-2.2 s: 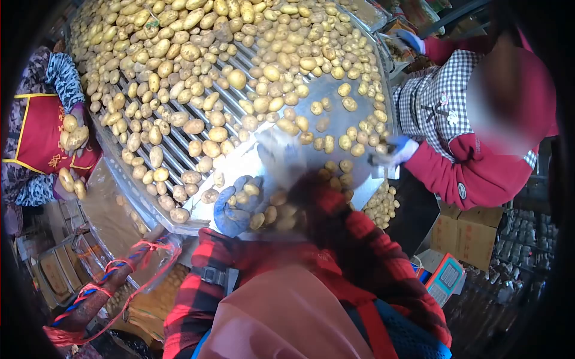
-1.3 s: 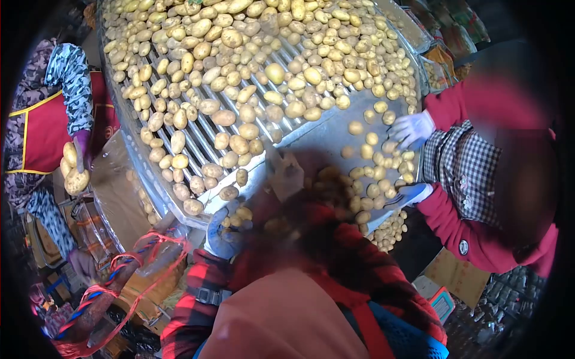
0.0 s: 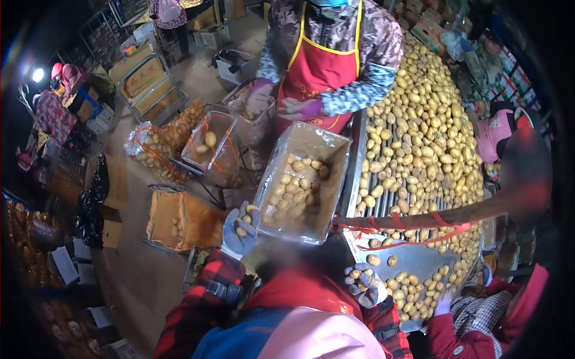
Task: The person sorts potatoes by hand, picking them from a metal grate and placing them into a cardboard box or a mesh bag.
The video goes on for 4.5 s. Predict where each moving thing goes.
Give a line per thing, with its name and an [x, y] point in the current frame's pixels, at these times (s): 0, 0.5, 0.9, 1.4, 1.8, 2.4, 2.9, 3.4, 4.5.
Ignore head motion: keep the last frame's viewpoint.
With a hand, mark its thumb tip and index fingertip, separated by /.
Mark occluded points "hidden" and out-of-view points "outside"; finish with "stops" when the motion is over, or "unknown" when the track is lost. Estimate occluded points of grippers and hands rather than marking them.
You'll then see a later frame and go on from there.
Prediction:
handful of small potatoes: [360, 279] [365, 288] [309, 243] [257, 108] hidden hidden hidden hidden hidden
handful of small potatoes: hidden hidden hidden hidden hidden hidden [349, 249] [340, 255] [323, 260]
left hand: [234, 211]/[244, 203] [226, 110]/[239, 116] [301, 228]/[318, 229] [243, 112]/[251, 112] [276, 174]/[289, 174] [354, 267]/[362, 259] [359, 255]/[366, 248] [353, 259]/[354, 253] [325, 257]/[330, 252]
right hand: [366, 276]/[359, 267] [370, 284]/[364, 276] [301, 242]/[300, 231] [356, 294]/[361, 286] [342, 260]/[352, 249] [386, 235]/[387, 226] [377, 235]/[375, 230] [405, 242]/[409, 234] [377, 217]/[375, 212]

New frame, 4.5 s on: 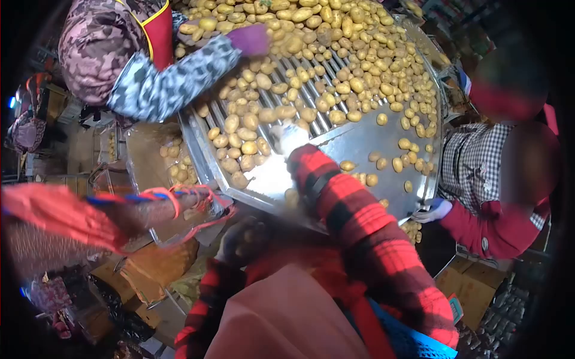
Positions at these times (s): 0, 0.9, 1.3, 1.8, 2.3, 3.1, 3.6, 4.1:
handful of small potatoes: [246, 241] [226, 256] [275, 246] [292, 216] [266, 202] [288, 195] [281, 207] [264, 218]
left hand: [245, 236]/[248, 226] [220, 234]/[228, 237] [284, 224]/[298, 220] [293, 199]/[314, 198] [261, 188]/[275, 176] [282, 181]/[300, 171] [279, 192]/[295, 181] [251, 205]/[266, 192]
right hand: [281, 139]/[276, 133] [291, 219]/[293, 202] [352, 180]/[358, 173] [310, 205]/[312, 189] [314, 172]/[311, 167] [356, 137]/[354, 130] [366, 168]/[368, 165] [355, 171]/[354, 169]

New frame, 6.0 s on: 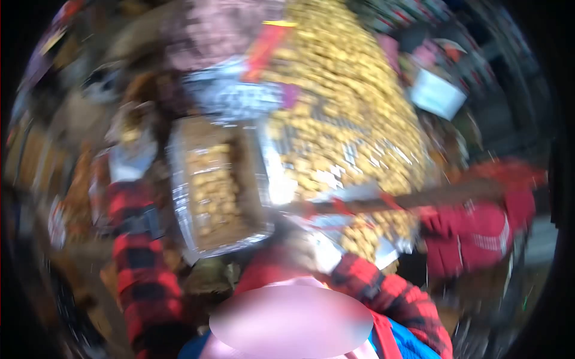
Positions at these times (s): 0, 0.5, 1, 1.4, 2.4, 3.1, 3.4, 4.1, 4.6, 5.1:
left hand: [139, 141]/[143, 141] [189, 183]/[199, 179] [348, 219]/[354, 223] [347, 226]/[348, 221] [335, 215]/[342, 215] [343, 212]/[346, 211] [351, 216]/[353, 201] [328, 235]/[327, 229] [213, 312]/[211, 312] [285, 277]/[284, 277]
right hand: [296, 257]/[291, 247] [351, 255]/[352, 249] [362, 236]/[361, 221] [375, 236]/[376, 227] [358, 184]/[363, 174] [348, 169]/[343, 167] [348, 175]/[345, 174] [352, 207]/[351, 196] [329, 260]/[329, 244] [346, 246]/[349, 234]

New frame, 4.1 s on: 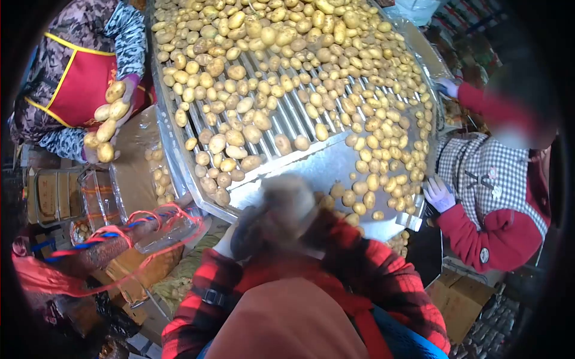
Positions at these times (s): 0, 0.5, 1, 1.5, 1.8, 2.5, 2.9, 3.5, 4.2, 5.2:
handful of small potatoes: hidden hidden hidden [246, 255] [277, 223] [282, 204] [259, 196] [258, 199] [274, 176] [258, 162]
left hand: [255, 226]/[261, 215] [178, 295]/[179, 294] [209, 274]/[215, 272] [257, 244]/[270, 234] [279, 209]/[294, 212] [278, 186]/[293, 183] [253, 182]/[266, 175] [253, 185]/[271, 180] [285, 173]/[290, 162] [270, 161]/[273, 144]
right hand: [270, 194]/[266, 180] [254, 259]/[249, 242] [287, 238]/[288, 224] [319, 190]/[319, 187] [333, 197]/[331, 192] [312, 166]/[317, 149] [316, 168]/[315, 162] [328, 144]/[332, 131] [323, 124]/[327, 119] [289, 115]/[290, 109]

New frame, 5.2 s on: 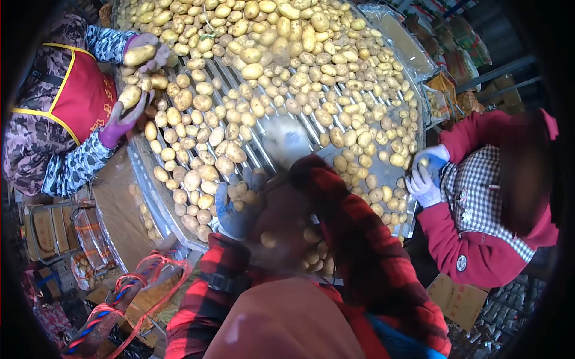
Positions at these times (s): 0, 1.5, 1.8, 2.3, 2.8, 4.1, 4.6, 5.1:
handful of small potatoes: [240, 195] [221, 226] [228, 219] [193, 291] [145, 352] hidden hidden hidden
few brownish potatoes: hidden hidden hidden [229, 307] [163, 341] hidden hidden hidden
left hand: [252, 191]/[254, 174] [236, 225]/[232, 209] [241, 219]/[237, 204] [179, 280]/[184, 280] [140, 354]/[138, 350] [94, 239]/[98, 229] [176, 279]/[184, 267] [261, 190]/[251, 169]
right hand: [265, 139]/[266, 132] [274, 117]/[276, 104] [244, 237]/[236, 215] [215, 300]/[214, 293] [160, 338]/[158, 327] [188, 236]/[195, 212] [263, 264]/[255, 251] [325, 284]/[325, 280]

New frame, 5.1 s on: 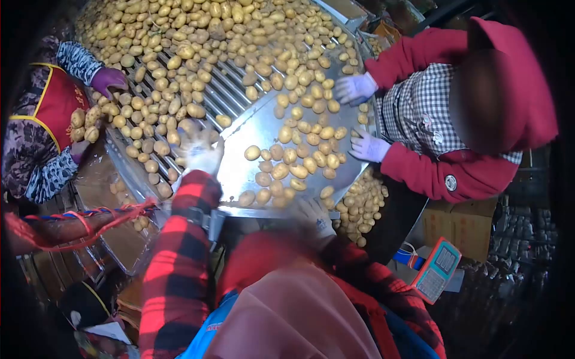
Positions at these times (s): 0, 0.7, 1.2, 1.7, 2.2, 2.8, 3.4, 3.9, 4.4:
small yellow potato: hidden hidden [217, 215] [205, 235] hidden hidden [189, 249] [190, 273] hidden
left hand: [217, 140]/[204, 123] [252, 215]/[256, 201] [211, 197]/[220, 186] [195, 230]/[205, 222] [191, 232]/[194, 226] [203, 223]/[198, 207] [187, 237]/[197, 224] [190, 263]/[195, 251] [182, 246]/[191, 234]
right hand: [298, 217]/[296, 212] [295, 187]/[284, 173] [230, 205]/[221, 192] [268, 192]/[261, 179] [206, 164]/[198, 158] [215, 128]/[207, 122] [216, 165]/[209, 168] [160, 213]/[160, 209] [204, 167]/[196, 153]

